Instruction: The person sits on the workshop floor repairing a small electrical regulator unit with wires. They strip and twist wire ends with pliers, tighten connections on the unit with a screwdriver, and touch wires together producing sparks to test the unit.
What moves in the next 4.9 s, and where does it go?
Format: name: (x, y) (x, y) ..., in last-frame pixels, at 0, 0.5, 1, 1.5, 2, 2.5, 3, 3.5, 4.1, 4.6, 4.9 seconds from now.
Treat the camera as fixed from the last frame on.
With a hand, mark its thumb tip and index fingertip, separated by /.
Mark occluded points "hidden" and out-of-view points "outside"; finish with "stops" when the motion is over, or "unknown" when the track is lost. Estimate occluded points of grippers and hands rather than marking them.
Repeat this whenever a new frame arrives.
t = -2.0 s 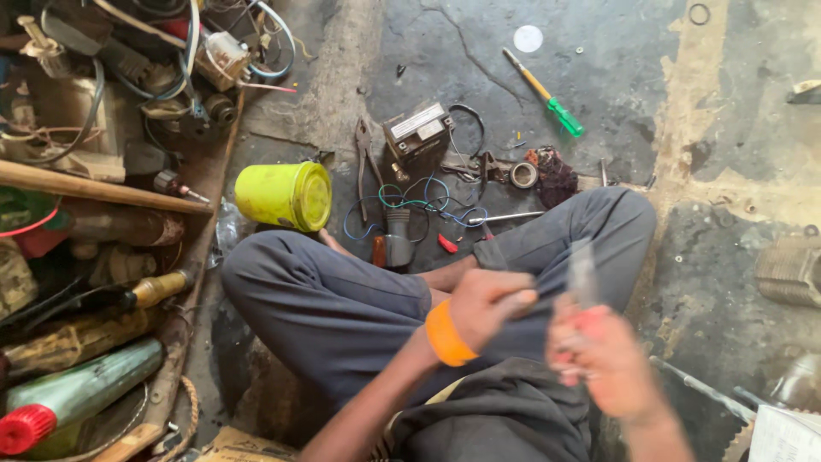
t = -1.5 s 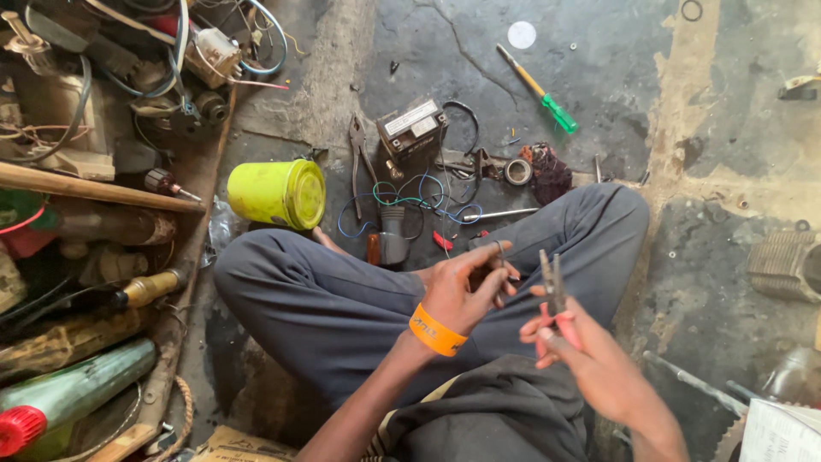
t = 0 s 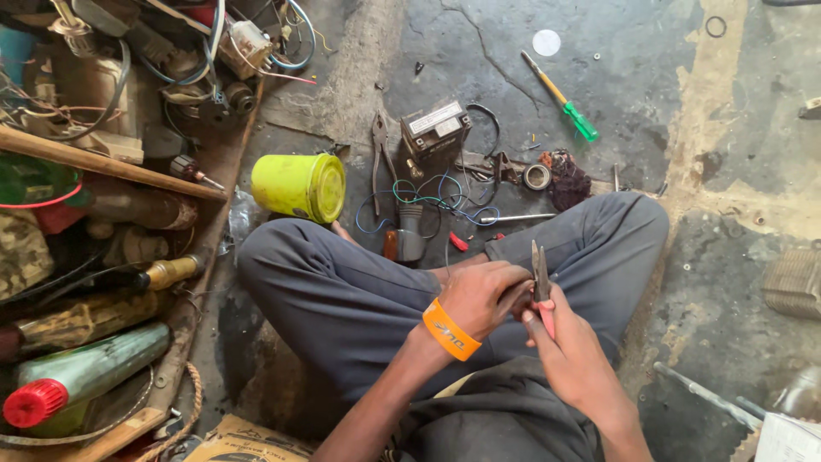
red-handled long-nose pliers: (544, 299) (543, 300) (543, 301) (542, 309) (520, 295) (528, 277) (526, 283) (521, 192) (531, 175) stops
thin black wire with stripped end: hidden (449, 246) (455, 248) (457, 255) (475, 240) (486, 264) (494, 283) (479, 251) (473, 230) (463, 222) (441, 192)
left hand: (527, 289)/(525, 280) (525, 300)/(523, 292) (525, 296)/(527, 288) (526, 298)/(529, 290) (539, 288)/(547, 300) (518, 270)/(515, 261) (507, 281)/(482, 284) (479, 260)/(480, 258) (485, 253)/(483, 247) (462, 237)/(467, 234) (461, 245)/(432, 225)
right hand: (527, 313)/(532, 299) (528, 319)/(535, 310) (528, 318)/(529, 307) (531, 324)/(527, 312) (524, 318)/(515, 316) (518, 290)/(517, 292) (523, 291)/(518, 290) (514, 192)/(531, 182) (489, 242)/(484, 239) (504, 205)/(498, 207) (453, 173)/(451, 171)

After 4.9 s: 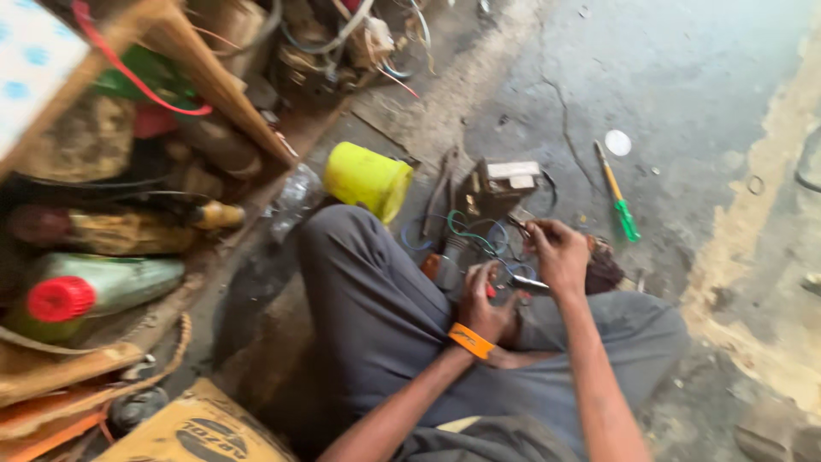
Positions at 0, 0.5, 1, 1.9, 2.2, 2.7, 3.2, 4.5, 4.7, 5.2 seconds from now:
small light bulb with metal base: hidden hidden hidden hidden hidden (469, 195) (496, 183) (494, 200) (503, 198) (496, 218)
thin black wire with stripped end: (513, 237) (495, 243) (513, 243) (536, 250) (549, 243) (547, 238) (531, 222) (533, 228) stops
left hand: (521, 292)/(499, 264) (513, 288)/(495, 268) (516, 292)/(505, 279) (532, 302)/(526, 293) (503, 246)/(501, 242) (476, 197)/(464, 183) (502, 184)/(498, 176) (515, 202)/(513, 208) (522, 205)/(518, 202) (514, 190)/(508, 220)
right hand: (533, 224)/(529, 223) (495, 203)/(498, 199) (515, 201)/(515, 191) (538, 239)/(538, 233) (558, 229)/(554, 222) (555, 225)/(557, 220) (536, 202)/(537, 195) (530, 206)/(531, 197) (536, 211)/(534, 207) (531, 220)/(528, 212)

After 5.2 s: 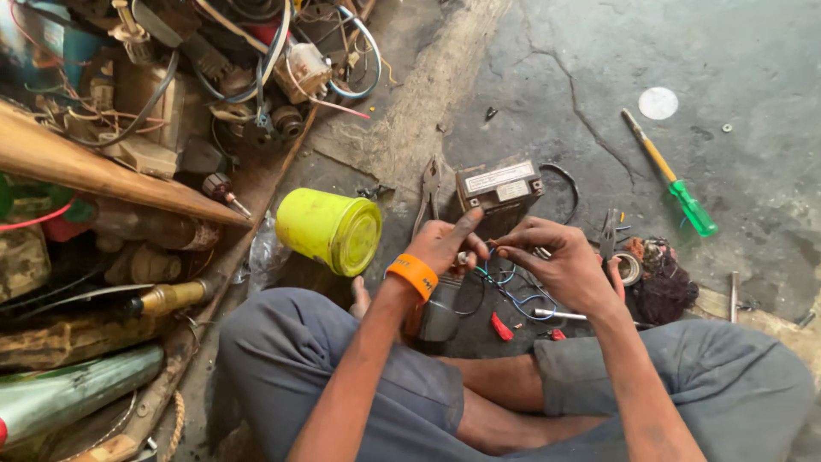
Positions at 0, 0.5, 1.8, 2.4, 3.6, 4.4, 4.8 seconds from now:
small light bulb with metal base: (462, 257) hidden hidden (468, 262) (442, 213) (466, 205) (468, 205)
thin black wire with stripped end: (516, 263) (510, 265) (516, 265) (516, 267) (518, 246) (515, 241) (512, 238)
left hand: (476, 215)/(481, 254) (489, 248)/(486, 255) (492, 247)/(489, 247) (494, 234)/(489, 264) (454, 213)/(458, 202) (467, 212)/(463, 192) (468, 212)/(467, 190)
right hand: (503, 255)/(498, 244) (498, 259)/(500, 246) (508, 248)/(506, 243) (506, 259)/(511, 252) (521, 218)/(511, 206) (507, 216)/(504, 203) (503, 215)/(495, 199)

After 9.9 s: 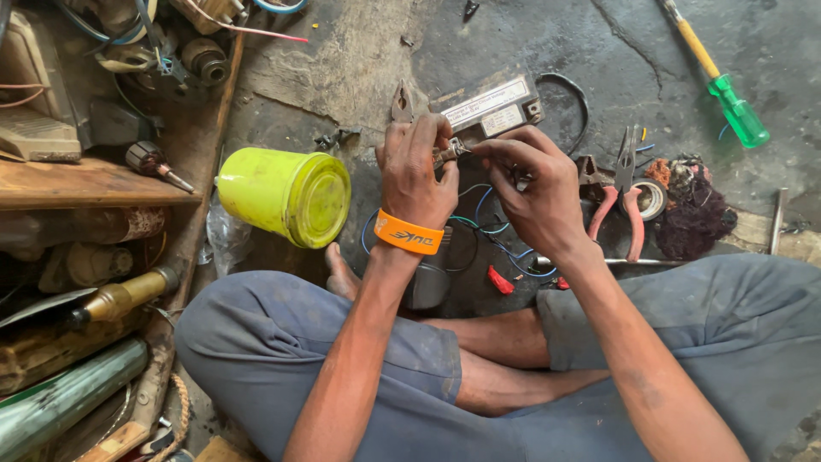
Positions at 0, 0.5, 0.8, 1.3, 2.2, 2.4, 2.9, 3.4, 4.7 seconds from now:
small light bulb with metal base: (445, 153) (446, 152) (446, 152) (445, 152) (445, 153) (444, 153) (435, 153) (427, 195) (515, 276)
thin black wire with stripped end: (498, 198) (500, 197) (501, 198) (501, 198) (498, 203) (498, 203) (522, 218) (523, 253) (523, 253)
left hand: (447, 161)/(446, 135) (449, 161)/(447, 136) (451, 158)/(449, 132) (450, 157)/(449, 133) (448, 158)/(448, 133) (448, 159)/(448, 133) (442, 154)/(423, 133) (426, 187)/(409, 163) (509, 258)/(492, 262)
right hand: (490, 164)/(478, 147) (490, 164)/(479, 147) (492, 166)/(478, 149) (495, 166)/(482, 149) (492, 170)/(478, 152) (491, 170)/(479, 152) (532, 160)/(526, 142) (649, 227)/(645, 210) (525, 280)/(509, 263)

